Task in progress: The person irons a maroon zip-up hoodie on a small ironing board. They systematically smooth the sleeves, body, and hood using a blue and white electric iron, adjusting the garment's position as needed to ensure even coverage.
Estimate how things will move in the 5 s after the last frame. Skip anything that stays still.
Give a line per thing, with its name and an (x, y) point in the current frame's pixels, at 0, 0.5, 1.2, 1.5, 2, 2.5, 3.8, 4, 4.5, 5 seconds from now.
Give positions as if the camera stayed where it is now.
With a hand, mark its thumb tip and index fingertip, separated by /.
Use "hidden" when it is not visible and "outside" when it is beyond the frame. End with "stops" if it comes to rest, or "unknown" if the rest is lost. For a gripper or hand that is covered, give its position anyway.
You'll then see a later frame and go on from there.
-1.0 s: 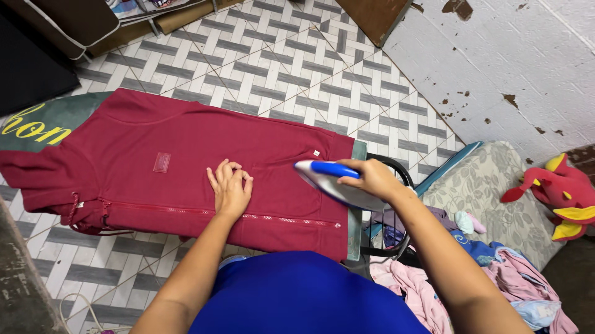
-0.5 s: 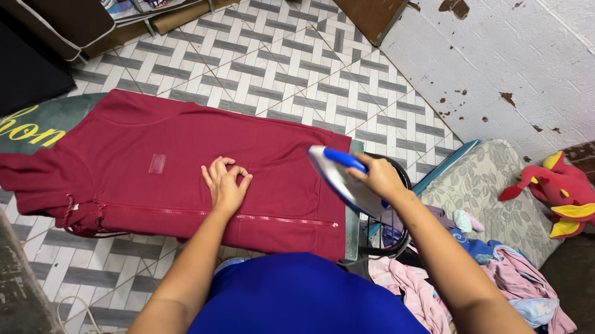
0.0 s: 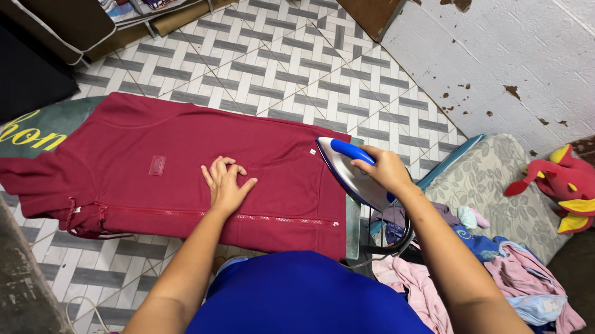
blue and white electric iron: (354, 172) (295, 177) (323, 176) (361, 180) (323, 207) (312, 214) (310, 212) (324, 189) (337, 186) (352, 198)
left hand: (255, 182)/(243, 177) (244, 181)/(240, 167) (242, 181)/(236, 159) (259, 190)/(246, 163) (260, 189)/(257, 165) (232, 193)/(233, 171) (225, 191)/(227, 170) (225, 190)/(226, 169) (231, 191)/(222, 165) (275, 203)/(268, 172)
right hand: (350, 165)/(356, 148) (293, 175)/(292, 156) (321, 170)/(323, 152) (364, 178)/(367, 161) (321, 206)/(319, 186) (314, 218)/(308, 195) (312, 215)/(308, 193) (322, 180)/(329, 162) (335, 180)/(341, 161) (355, 197)/(358, 177)

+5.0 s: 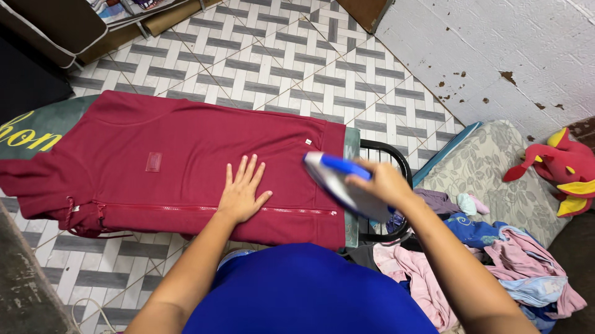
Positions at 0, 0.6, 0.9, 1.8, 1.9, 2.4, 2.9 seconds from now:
blue and white electric iron: (345, 184) (306, 186) (312, 172) (308, 172) (327, 165) (349, 165) (315, 195)
left hand: (270, 193)/(262, 163) (244, 177)/(237, 152) (234, 176)/(225, 152) (227, 173)/(223, 150) (228, 173)/(223, 151) (229, 174)/(221, 151) (264, 179)/(263, 156)
right hand: (348, 182)/(350, 163) (306, 188)/(307, 168) (308, 170)/(311, 149) (308, 168)/(311, 149) (325, 159)/(333, 142) (345, 158)/(353, 145) (315, 195)/(314, 174)

